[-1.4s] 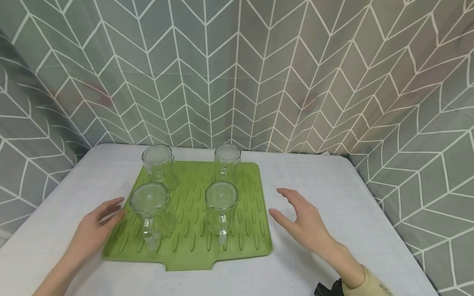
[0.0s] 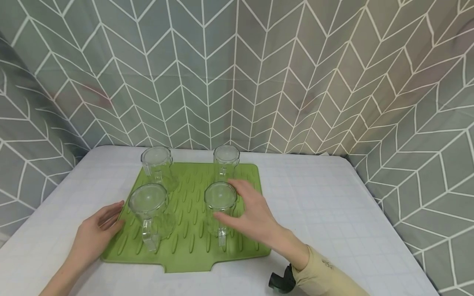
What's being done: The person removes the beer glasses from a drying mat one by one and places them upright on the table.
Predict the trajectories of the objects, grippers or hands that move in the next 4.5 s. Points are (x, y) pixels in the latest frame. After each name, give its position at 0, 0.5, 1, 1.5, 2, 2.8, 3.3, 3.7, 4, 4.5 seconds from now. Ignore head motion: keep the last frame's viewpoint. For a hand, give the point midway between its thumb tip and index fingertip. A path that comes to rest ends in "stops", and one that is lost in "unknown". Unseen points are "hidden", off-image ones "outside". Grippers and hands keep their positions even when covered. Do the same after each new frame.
clear glass beer mug: (221, 212) (221, 212) (221, 213) (222, 212) (224, 212) (230, 213) (236, 212) (239, 211) (242, 212) (249, 213)
right hand: (217, 199) (213, 198) (214, 199) (216, 199) (220, 201) (230, 202) (240, 204) (245, 205) (251, 206) (261, 210)

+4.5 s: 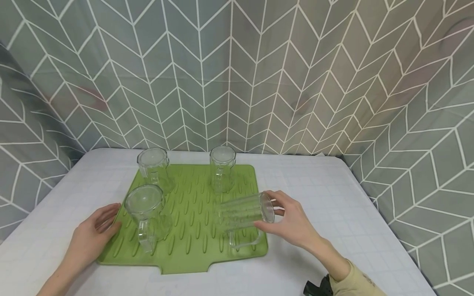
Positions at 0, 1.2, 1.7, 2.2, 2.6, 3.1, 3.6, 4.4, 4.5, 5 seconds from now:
left hand: (115, 214) (115, 215) (115, 215) (113, 202) (119, 185) (140, 180) (162, 185) (208, 202) (214, 205) (224, 216)
right hand: (257, 210) (267, 209) (269, 208) (270, 206) stops

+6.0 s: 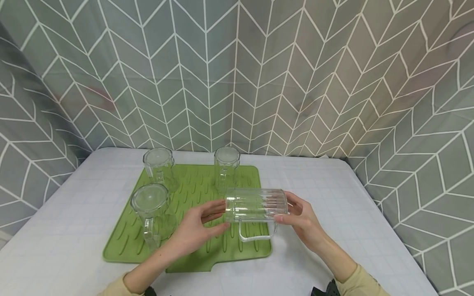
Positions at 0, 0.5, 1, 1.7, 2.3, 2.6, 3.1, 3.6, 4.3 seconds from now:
clear glass beer mug: (256, 206) (257, 205) (256, 204) (253, 204) (250, 206) (250, 207) (248, 209) (246, 211) (246, 215)
left hand: (226, 215) (225, 213) (223, 209) (220, 205) (220, 205) (221, 206) (225, 211) (227, 214) (233, 219)
right hand: (274, 206) (274, 205) (273, 205) (268, 210) (264, 215) (261, 217) (257, 220) (256, 223) (252, 227)

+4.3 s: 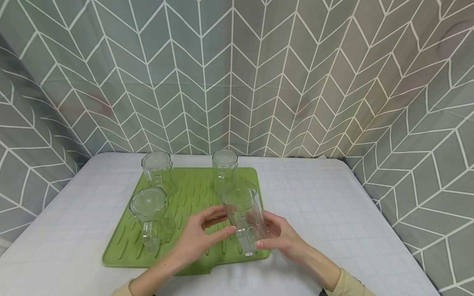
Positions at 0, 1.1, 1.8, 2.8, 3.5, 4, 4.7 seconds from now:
clear glass beer mug: (244, 216) (251, 224) (252, 225) (253, 224) (252, 223) stops
left hand: (231, 220) (236, 228) (237, 230) (238, 229) (237, 228) stops

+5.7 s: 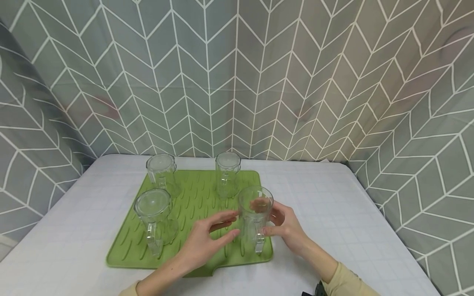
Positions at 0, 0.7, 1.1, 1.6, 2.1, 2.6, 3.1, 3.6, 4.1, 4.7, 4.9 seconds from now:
clear glass beer mug: (255, 216) (265, 209) (273, 202) (283, 196) (292, 192) (300, 187) (310, 184) (324, 180) (331, 177) (336, 179) (335, 179)
left hand: (237, 225) (237, 229) (237, 231) (238, 233) (239, 237) (240, 242) (240, 245) (225, 237) (156, 188) (120, 183) (121, 189)
right hand: (256, 218) (265, 210) (273, 204) (285, 198) (293, 194) (302, 189) (311, 186) (326, 179) (336, 177) (342, 180) (341, 181)

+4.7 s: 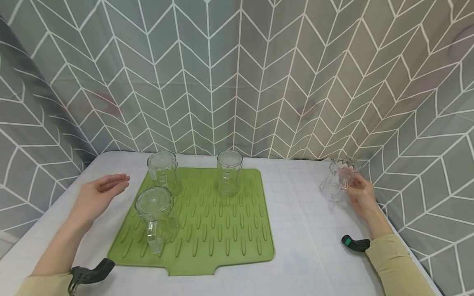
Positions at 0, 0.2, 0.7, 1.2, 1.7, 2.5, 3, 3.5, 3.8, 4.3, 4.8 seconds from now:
left hand: (121, 181) (122, 187) (126, 191) (129, 192) stops
right hand: (345, 180) (344, 180) (345, 180) (346, 181) (345, 181) (345, 181) (347, 181) (350, 180) (357, 174) (369, 163) (358, 156)

